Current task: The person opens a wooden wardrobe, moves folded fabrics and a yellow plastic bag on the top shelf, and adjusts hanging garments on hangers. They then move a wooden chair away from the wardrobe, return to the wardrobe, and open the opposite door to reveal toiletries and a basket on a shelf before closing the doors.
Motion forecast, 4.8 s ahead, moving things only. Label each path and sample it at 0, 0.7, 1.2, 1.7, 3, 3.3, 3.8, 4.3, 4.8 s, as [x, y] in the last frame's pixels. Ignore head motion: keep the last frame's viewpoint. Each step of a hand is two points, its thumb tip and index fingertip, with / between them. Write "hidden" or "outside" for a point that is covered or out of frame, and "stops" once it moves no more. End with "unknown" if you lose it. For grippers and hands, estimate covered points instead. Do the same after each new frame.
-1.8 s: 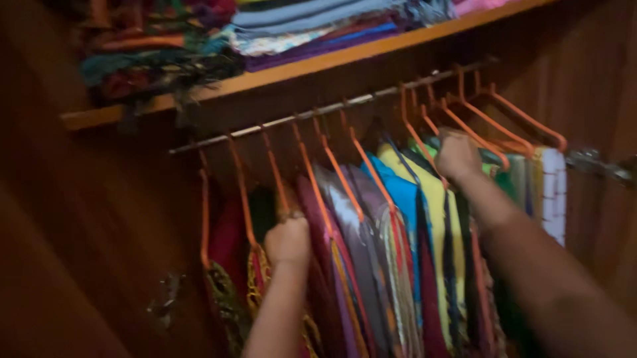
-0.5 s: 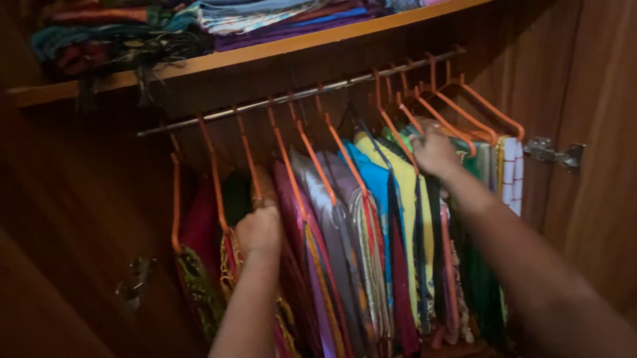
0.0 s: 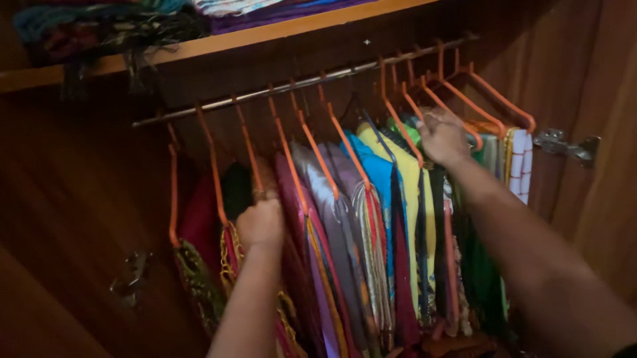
left hand: [268, 205]/[269, 203] [267, 235]/[254, 195] outside outside unknown
right hand: [425, 126]/[430, 115] [472, 151]/[510, 120] outside outside unknown

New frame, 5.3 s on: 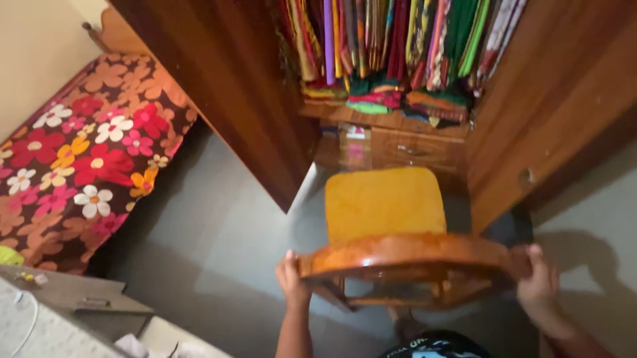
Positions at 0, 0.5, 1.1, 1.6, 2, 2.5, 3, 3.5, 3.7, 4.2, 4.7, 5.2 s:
wooden chair with yellow seat: [393, 239] [391, 217] [382, 263] [387, 289] [398, 301] [405, 306] [400, 313] [397, 297] [397, 305] [384, 348] outside outside
left hand: [289, 255]/[301, 258] [280, 223]/[295, 231] [269, 231]/[280, 240] [271, 262]/[283, 273] [277, 312]/[291, 318] [269, 331]/[291, 327] outside/[289, 344] [260, 332]/[286, 312] [251, 350]/[280, 320] outside outside outside
right hand: [524, 252]/[522, 250] [509, 235]/[506, 229] [533, 250]/[519, 252] [559, 293]/[538, 295] [575, 335]/[554, 343] [580, 338]/[554, 329] [567, 357]/[543, 346] [561, 343]/[528, 322] [565, 350]/[527, 319] outside outside outside

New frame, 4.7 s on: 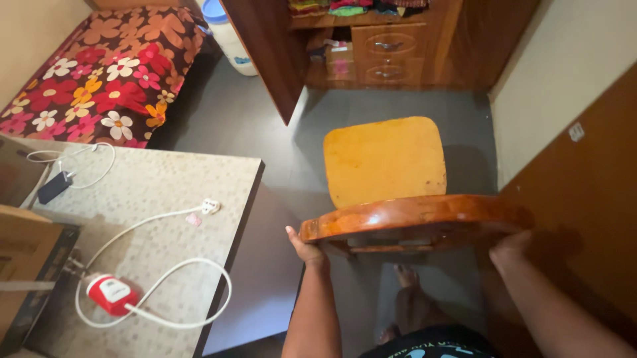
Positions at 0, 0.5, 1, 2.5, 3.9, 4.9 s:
wooden chair with yellow seat: [393, 194] [399, 235] [407, 252] [439, 310] outside outside
left hand: [288, 233]/[312, 220] [289, 268]/[314, 264] [311, 305]/[317, 300] outside outside outside
right hand: [527, 213]/[504, 201] [537, 260]/[511, 257] [536, 294]/[518, 290] outside outside unknown

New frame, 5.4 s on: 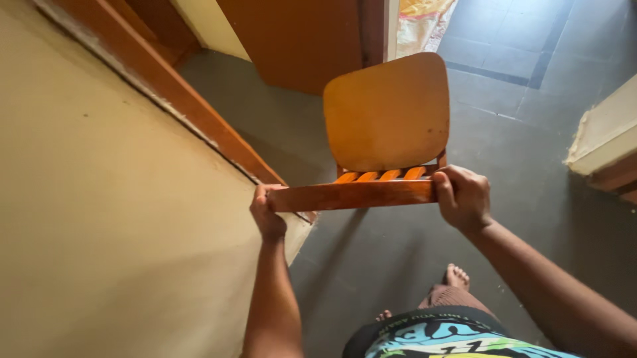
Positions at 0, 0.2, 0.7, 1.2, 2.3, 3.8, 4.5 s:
wooden chair with yellow seat: [378, 149] [379, 135] [372, 134] [387, 134] [405, 141] [453, 182] [457, 178]
left hand: [256, 197]/[281, 189] [243, 168]/[269, 165] [224, 142]/[251, 144] [238, 113]/[261, 119] [273, 75]/[282, 89] [387, 107]/[387, 118] [413, 105]/[410, 115]
right hand: [439, 171]/[438, 175] [417, 163]/[416, 168] [388, 149]/[387, 155] [397, 151]/[395, 156] [407, 162]/[404, 176] [516, 222]/[510, 226] [539, 211]/[532, 213]

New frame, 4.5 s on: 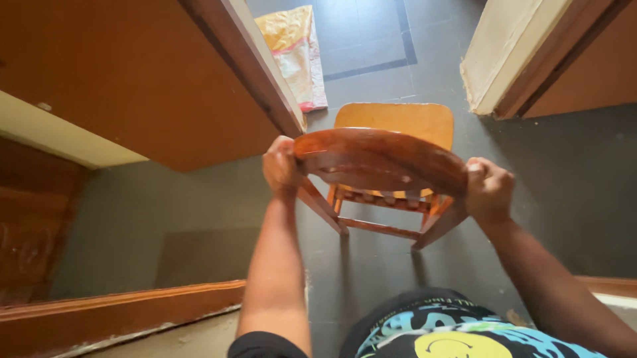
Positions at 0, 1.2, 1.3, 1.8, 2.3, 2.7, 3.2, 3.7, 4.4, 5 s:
wooden chair with yellow seat: [386, 167] [402, 125] [412, 120] [427, 115] [420, 104] [427, 118] [427, 118] [427, 118] hidden hidden
left hand: [289, 142]/[298, 150] [339, 37]/[337, 62] [355, 42]/[349, 66] [445, 72]/[428, 95] [443, 86]/[414, 93] [341, 231]/[327, 230] [342, 306]/[322, 309] [256, 246]/[217, 257] [93, 201]/[87, 195] outside
right hand: [475, 163]/[470, 168] outside outside outside/[547, 8] outside [474, 78]/[467, 66] [393, 223]/[376, 207] [308, 213]/[275, 215] [152, 170]/[140, 160] outside

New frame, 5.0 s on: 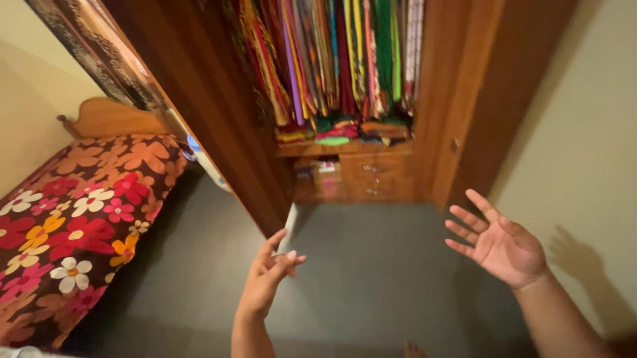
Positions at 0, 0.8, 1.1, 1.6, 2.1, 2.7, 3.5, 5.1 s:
left wooden wardrobe door: [204, 99] [204, 99] [194, 69] [229, 76] [249, 66] [260, 54] outside outside
right wooden wardrobe door: [463, 94] [463, 94] [444, 83] [370, 70] [349, 67] [395, 64] outside outside
left hand: [294, 255]/[285, 235] [229, 141]/[201, 136] [227, 140]/[201, 140] [252, 137]/[240, 135] [286, 112]/[272, 108] [297, 118]/[290, 111] [267, 9]/outside outside
right hand: [507, 221]/[470, 197] [457, 108]/[471, 106] [408, 108]/[421, 104] [345, 99]/[356, 87] [328, 107]/[337, 96] [376, 106]/[383, 103] outside outside

